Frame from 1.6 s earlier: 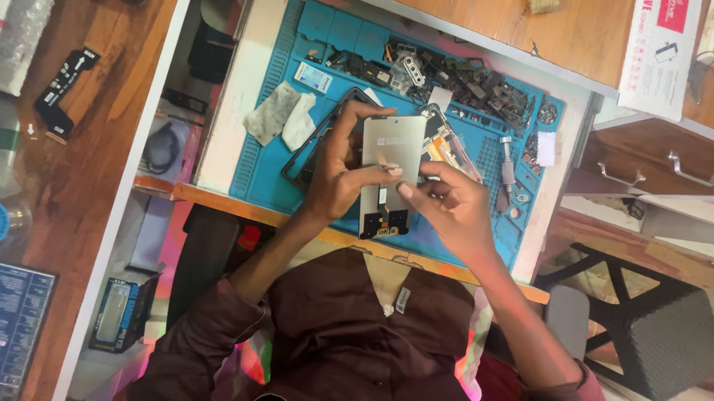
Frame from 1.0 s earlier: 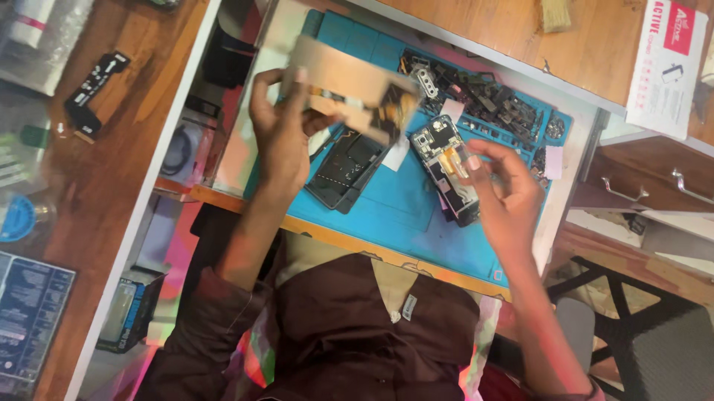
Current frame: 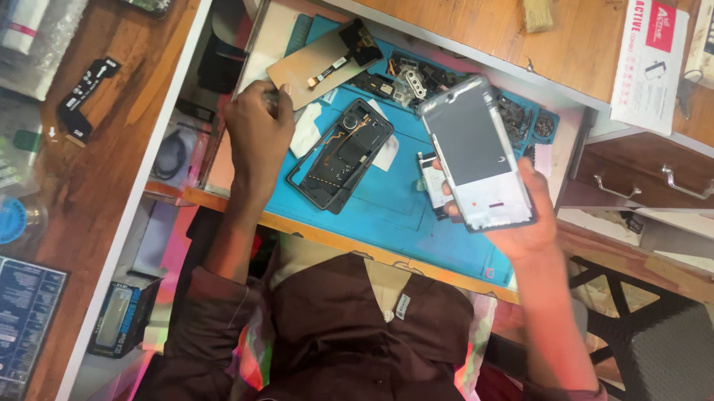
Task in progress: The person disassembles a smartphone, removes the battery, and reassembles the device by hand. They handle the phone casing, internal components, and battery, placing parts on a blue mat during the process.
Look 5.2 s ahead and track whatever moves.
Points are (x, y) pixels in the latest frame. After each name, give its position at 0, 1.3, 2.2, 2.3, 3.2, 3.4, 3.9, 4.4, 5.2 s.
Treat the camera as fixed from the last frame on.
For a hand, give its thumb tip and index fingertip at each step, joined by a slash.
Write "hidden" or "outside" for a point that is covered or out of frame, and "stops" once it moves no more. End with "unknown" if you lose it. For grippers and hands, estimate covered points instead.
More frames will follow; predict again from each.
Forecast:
phone body frame: (477, 154) (427, 201) (427, 179) (426, 173) (432, 181) (428, 185) (391, 184) (390, 186) (370, 201)
small dark scraper blade: hidden hidden hidden hidden hidden (504, 179) (381, 187) (375, 189) (374, 168)
left hand: (289, 84)/(283, 89) (379, 219)/(409, 114) (418, 211)/(402, 133) (415, 207)/(396, 131) (419, 220)/(386, 152) (419, 222)/(386, 158) (402, 235)/(412, 143) (398, 231)/(407, 165) (304, 163)/(389, 141)
right hand: (530, 162)/(470, 137) (482, 181)/(412, 185) (504, 217)/(520, 213) (512, 222)/(526, 208) (559, 190)/(549, 180) (500, 188)/(507, 149) (393, 203)/(396, 177) (388, 204)/(389, 181) (381, 183)/(389, 164)

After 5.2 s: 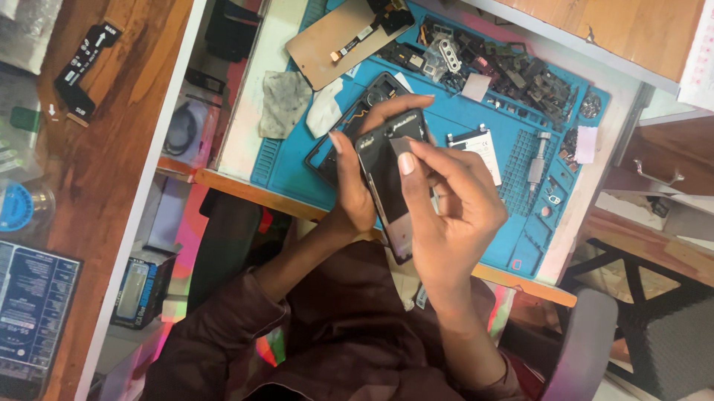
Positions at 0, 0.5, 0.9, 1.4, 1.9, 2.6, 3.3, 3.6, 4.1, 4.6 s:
phone body frame: (395, 184) (393, 174) (391, 174) (400, 156) (391, 153) (394, 150) (388, 166) (388, 171) (397, 204) (402, 204)
small dark scraper blade: (400, 146) (397, 144) (396, 145) (378, 152) hidden hidden hidden (384, 146) hidden hidden
left hand: (323, 137)/(418, 114) (342, 136)/(420, 115) (342, 138)/(420, 122) (339, 141)/(418, 127) (345, 145)/(409, 135) (345, 139)/(414, 135) (345, 135)/(409, 140) (344, 131)/(413, 134) (354, 120)/(421, 129) (362, 114)/(437, 108)
right hand: (407, 162)/(417, 142) (404, 157)/(412, 140) (400, 160)/(411, 141) (381, 165)/(394, 150) (372, 174)/(384, 159) (383, 164)/(396, 147) (380, 165)/(387, 148) (389, 158)/(398, 140) (388, 155)/(389, 137) (396, 147)/(402, 128)

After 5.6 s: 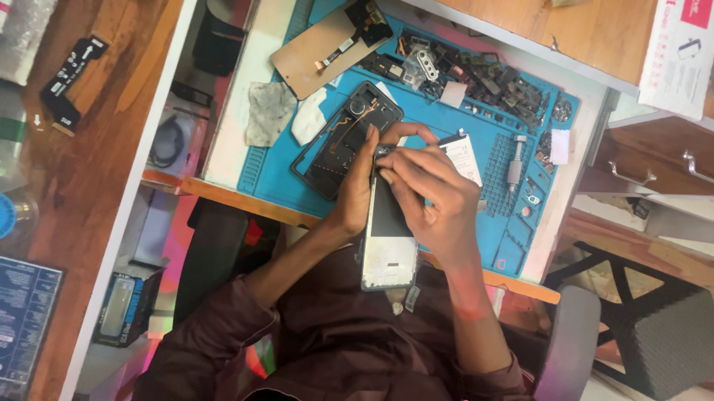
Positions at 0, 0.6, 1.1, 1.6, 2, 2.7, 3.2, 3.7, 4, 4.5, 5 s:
phone body frame: (392, 218) (390, 216) (389, 218) (389, 215) (388, 214) (386, 211) (388, 218) (419, 210) (450, 167) (451, 158) (414, 156)
small dark scraper blade: hidden hidden hidden (372, 177) (371, 173) (368, 178) hidden hidden hidden hidden (431, 107)
left hand: (368, 126)/(425, 141) (369, 122)/(427, 139) (369, 123)/(424, 142) (371, 122)/(432, 139) (368, 118)/(433, 137) (363, 115)/(424, 138) (364, 126)/(411, 150) (413, 100)/(461, 138) (414, 72)/(477, 83) (415, 102)/(475, 90) (394, 95)/(437, 67)
right hand: (389, 174)/(387, 158) (383, 176)/(384, 159) (380, 186)/(381, 172) (382, 186)/(385, 173) (383, 180)/(387, 162) (376, 190)/(378, 168) (377, 193)/(379, 180) (451, 189)/(457, 168) (536, 181)/(512, 173) (509, 186)/(512, 170) (434, 127)/(441, 102)

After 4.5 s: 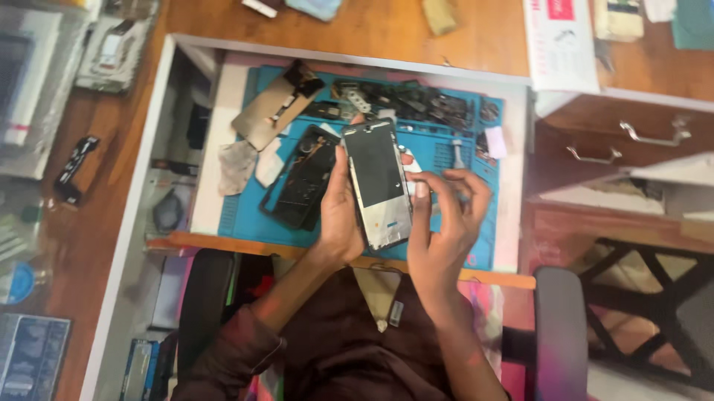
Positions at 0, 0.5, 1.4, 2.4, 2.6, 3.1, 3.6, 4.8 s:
phone body frame: (378, 184) (346, 190) (347, 182) (346, 184) stops
small dark scraper blade: hidden (342, 149) (327, 155) (326, 159) (328, 159) (328, 155) (320, 169) (322, 186)
left hand: (333, 148)/(381, 128) (317, 147)/(345, 119) (320, 141)/(354, 116) (319, 141)/(353, 119) (318, 142)/(353, 119) (321, 144)/(353, 120) (316, 139)/(351, 118) (317, 146)/(348, 130)
right hand: (422, 193)/(421, 180) (350, 163)/(348, 143) (335, 162)/(334, 145) (335, 165)/(336, 151) (338, 166)/(341, 151) (335, 161)/(341, 145) (328, 175)/(327, 160) (329, 191)/(328, 176)

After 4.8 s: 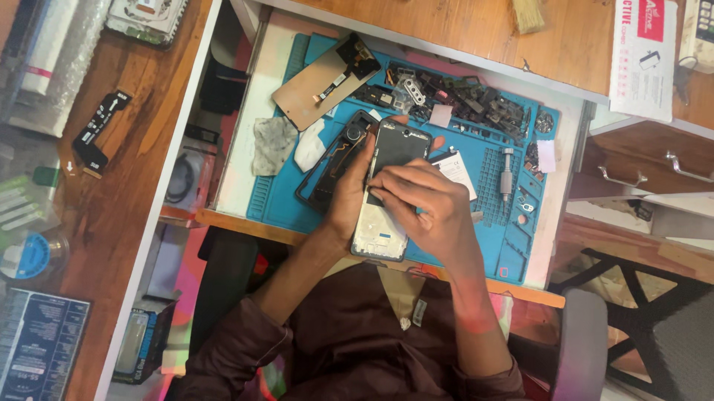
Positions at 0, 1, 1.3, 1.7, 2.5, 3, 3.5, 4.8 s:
phone body frame: (390, 190) (383, 188) (380, 185) (381, 184) (370, 175) (367, 174) (369, 176) (380, 181)
small dark scraper blade: (369, 187) hidden hidden hidden (352, 210) hidden hidden (457, 189)
left hand: (365, 139)/(401, 125) (353, 133)/(391, 115) (348, 129)/(385, 112) (349, 130)/(382, 112) (332, 126)/(364, 96) (328, 127)/(351, 101) (330, 127)/(355, 101) (328, 135)/(374, 108)
right hand: (377, 194)/(379, 178) (370, 206)/(366, 187) (365, 205)/(366, 187) (371, 213)/(365, 194) (357, 220)/(359, 200) (358, 220)/(354, 208) (364, 231)/(352, 226) (450, 187)/(446, 179)

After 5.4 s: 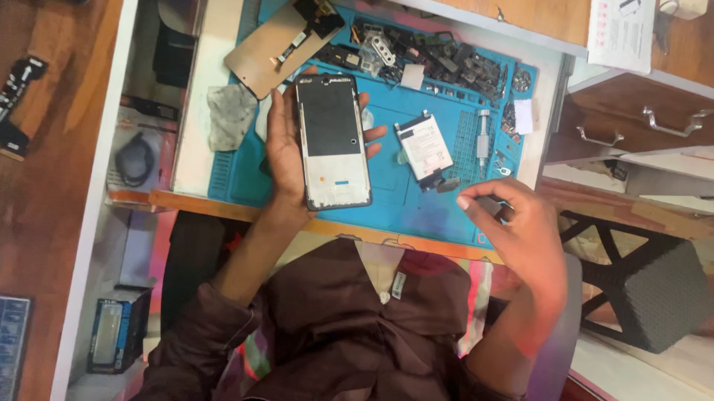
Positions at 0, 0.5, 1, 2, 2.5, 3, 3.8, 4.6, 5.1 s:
phone body frame: (334, 141) (337, 141) (355, 148) (351, 143) (349, 145) (353, 155) (358, 161) (369, 145) (384, 129)
small dark scraper blade: (489, 205) (493, 202) (452, 185) (325, 187) (317, 207) hidden hidden hidden hidden
left hand: (273, 95)/(316, 68) (296, 97)/(328, 68) (318, 110)/(371, 96) (318, 109)/(371, 101) (318, 111)/(368, 105) (325, 117)/(369, 121) (336, 122)/(381, 138) (308, 102)/(368, 75) (376, 187)/(340, 62)
right hand: (463, 203)/(466, 193) (461, 209)/(470, 194) (466, 180)/(468, 167) (334, 195)/(332, 178) (332, 212)/(325, 197) (349, 198)/(325, 196) (354, 200)/(330, 200) (451, 132)/(446, 124) (473, 134)/(465, 127)

